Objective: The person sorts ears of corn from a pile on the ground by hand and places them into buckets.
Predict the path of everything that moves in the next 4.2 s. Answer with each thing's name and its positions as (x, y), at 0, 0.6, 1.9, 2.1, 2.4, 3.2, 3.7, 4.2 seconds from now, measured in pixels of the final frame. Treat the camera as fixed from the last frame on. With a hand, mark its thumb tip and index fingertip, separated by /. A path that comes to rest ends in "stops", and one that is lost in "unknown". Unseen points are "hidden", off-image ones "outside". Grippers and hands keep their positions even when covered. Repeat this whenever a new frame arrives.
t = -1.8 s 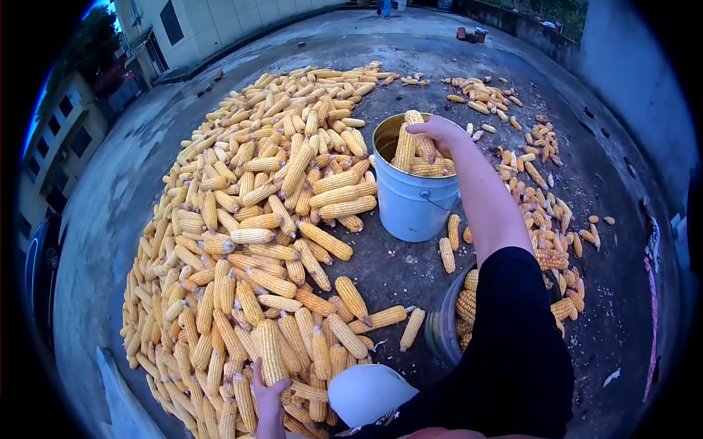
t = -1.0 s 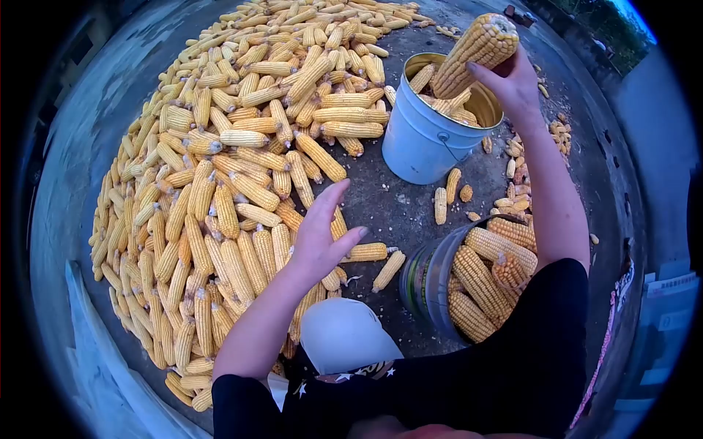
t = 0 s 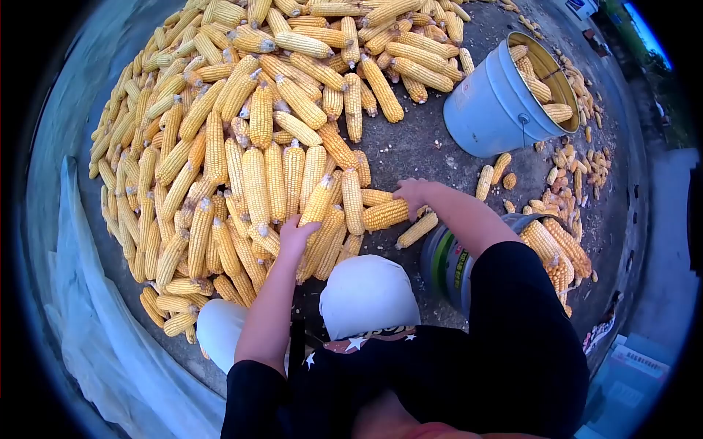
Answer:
ear of corn with a pale tip: (317, 202) (307, 242) (364, 170) (463, 112) (548, 38) hidden hidden hidden
pair of golden ears of corn: (384, 211) (468, 158) (580, 72) (580, 72) hidden hidden hidden hidden
pair of short ears of corn: (353, 201) (353, 201) (353, 201) (353, 201) (353, 201) (375, 168) (358, 172) (565, 53)
left hand: (319, 225)/(312, 219) (310, 265)/(307, 248) (366, 211)/(349, 182) (439, 180)/(420, 127) (345, 212)/(330, 185) (324, 243)/(315, 225) stops
right hand: (417, 221)/(397, 206) (489, 189)/(471, 162) (462, 125)/(465, 104) (473, 121)/(469, 101) (549, 46)/(556, 32) (361, 174)/(371, 167) (373, 184)/(375, 161) (571, 73)/(580, 66)

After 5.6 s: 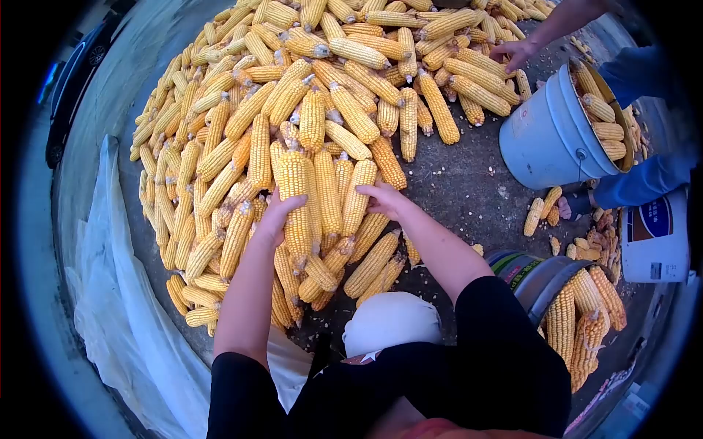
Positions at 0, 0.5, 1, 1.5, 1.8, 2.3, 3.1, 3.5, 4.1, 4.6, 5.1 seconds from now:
bunch of long ears of corn: (323, 200) (339, 216) (333, 199) (666, 111) (630, 130) (617, 107) (612, 100) stops
small stunted ear of corn: (412, 249) (412, 249) (412, 249) (412, 249) (412, 249) (412, 249) (414, 244) (482, 227) hidden hidden hidden
small pale ear of corn: (462, 262) (462, 262) (462, 262) (462, 262) (462, 262) (462, 262) (462, 262) (462, 262) (478, 243) hidden hidden
slender yellow ear of corn: hidden hidden hidden hidden hidden hidden (332, 268) (332, 268) (332, 268) (326, 269) (313, 317)
left hand: (306, 198)/(303, 186) (329, 225)/(327, 206) (298, 200)/(315, 182) unknown
right hand: (353, 190)/(357, 185) (353, 203)/(346, 185) (336, 204)/(389, 126) unknown

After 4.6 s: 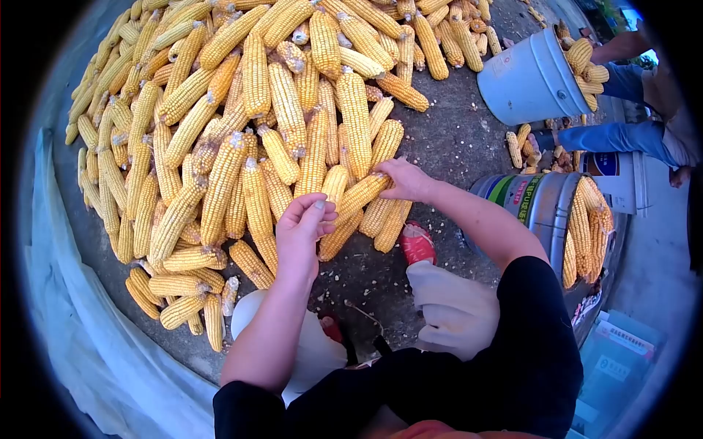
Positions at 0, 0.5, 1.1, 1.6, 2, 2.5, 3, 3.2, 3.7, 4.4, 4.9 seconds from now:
slender yellow ear of corn: (361, 194) (364, 251) hidden hidden hidden hidden hidden hidden hidden hidden hidden
left hand: (318, 203)/(324, 198) (322, 210)/(329, 203) (353, 234)/(358, 226) (387, 292)/(393, 283) (411, 274)/(415, 268) (402, 246)/(405, 243) (368, 246)/(375, 237) (361, 256)/(370, 244) (362, 272)/(369, 260) (380, 256)/(384, 247) (382, 149)/(344, 146)
right hand: (384, 188)/(383, 168) (389, 258)/(390, 236) (304, 160)/(299, 148) (314, 182)/(317, 159) (327, 228)/(326, 197) (339, 214)/(335, 200) (372, 241)/(357, 212) (367, 246)/(346, 213) (387, 232)/(359, 208) (478, 181)/(465, 178) (410, 201)/(405, 194)

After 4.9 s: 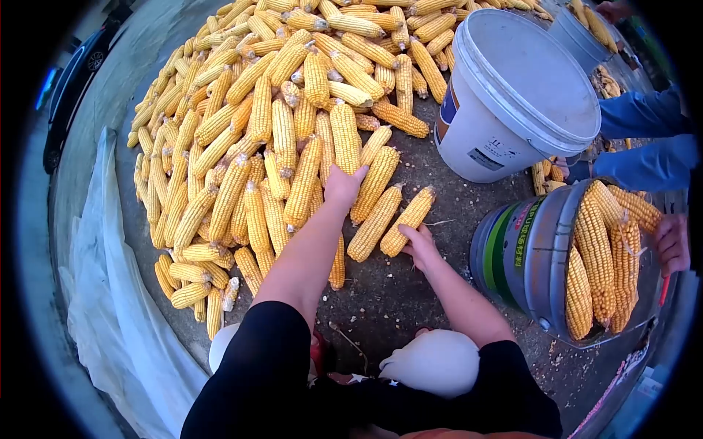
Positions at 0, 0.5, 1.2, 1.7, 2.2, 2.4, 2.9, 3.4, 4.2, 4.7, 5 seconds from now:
bunch of three ears of corn: (373, 183) (385, 182) (408, 164) (568, 95) hidden hidden hidden hidden hidden hidden hidden
bunch of golden ears of corn: hidden hidden hidden (376, 252) (305, 231) (312, 225) (322, 187) (345, 257) (482, 160) (555, 103) (555, 103)
bunch of yellow and orange ears: hidden hidden hidden (386, 144) (386, 144) (386, 144) (386, 144) (386, 144) (386, 144) (373, 156) (372, 147)
left hand: (365, 172)/(335, 171) (364, 185)/(361, 181) (381, 197)/(371, 167) (576, 59)/(527, 25) (286, 233)/(272, 242) (300, 222)/(297, 230) (304, 193)/(300, 198) (338, 261)/(327, 249) unknown
right hand: (397, 226)/(399, 221) (409, 198)/(400, 194) (412, 222)/(410, 183) (609, 142)/(552, 112) (326, 264)/(335, 222) (335, 239)/(345, 210) (336, 181)/(340, 167) (365, 254)/(349, 253) unknown

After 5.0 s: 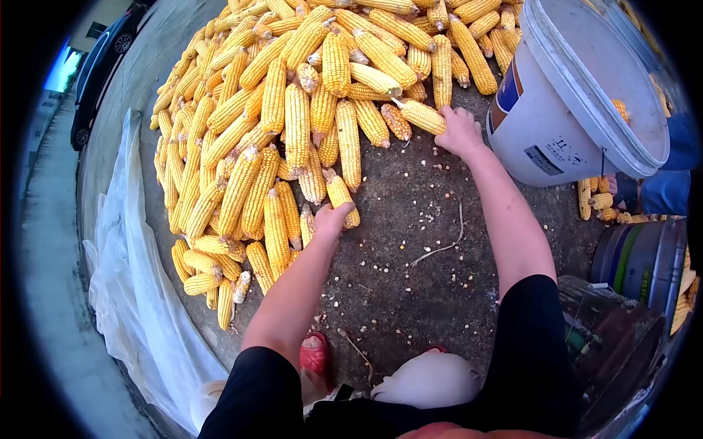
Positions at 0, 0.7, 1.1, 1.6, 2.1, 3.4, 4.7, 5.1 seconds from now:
bunch of yellow and orange ears: (401, 143) (505, 58) (638, 96) hidden hidden hidden hidden hidden
stubby orange ear of corn: (395, 122) hidden hidden (393, 124) (567, 253) stops
pair of orange-yellow ears of corn: hidden hidden hidden hidden hidden (322, 387) (315, 250) (218, 275)
left hand: (353, 204)/(347, 207) (465, 13)/(449, 20) (585, 42)/(550, 17) (230, 283)/(228, 278) (264, 259)/(253, 249) unknown
right hand: (438, 140)/(441, 115) (619, 139)/(559, 77) (573, 107)/(520, 74) (396, 135)/(399, 119) (492, 230)/(463, 205) unknown

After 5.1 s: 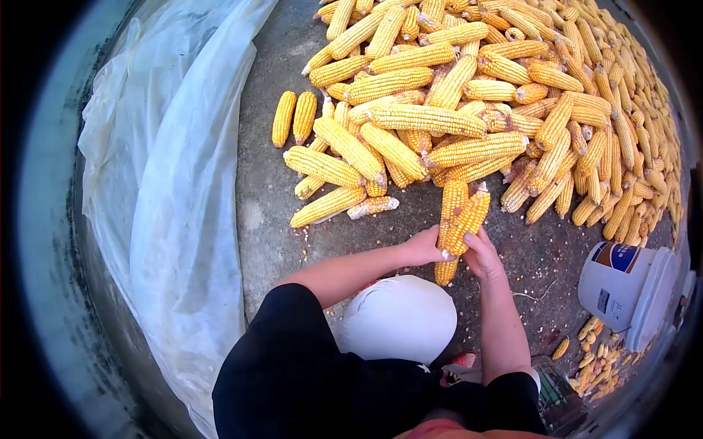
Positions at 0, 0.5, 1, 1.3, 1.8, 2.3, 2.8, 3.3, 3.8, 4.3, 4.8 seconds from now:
pair of orange-yellow ears of corn: (460, 225) (672, 295) hidden hidden hidden hidden hidden hidden hidden hidden hidden
bunch of three yellow ears: (351, 154) (351, 154) (350, 152) (361, 161) (484, 144) (667, 312) (656, 298) stops
bunch of large ears of corn: (456, 140) (456, 140) (456, 140) (456, 140) (456, 140) (456, 140) (456, 140) (459, 130) (476, 148) (457, 143) hidden
left hand: (454, 257)/(449, 234) (323, 188)/(323, 194) (315, 151)/(319, 157) (329, 147)/(337, 144) (459, 127)/(469, 128) unknown

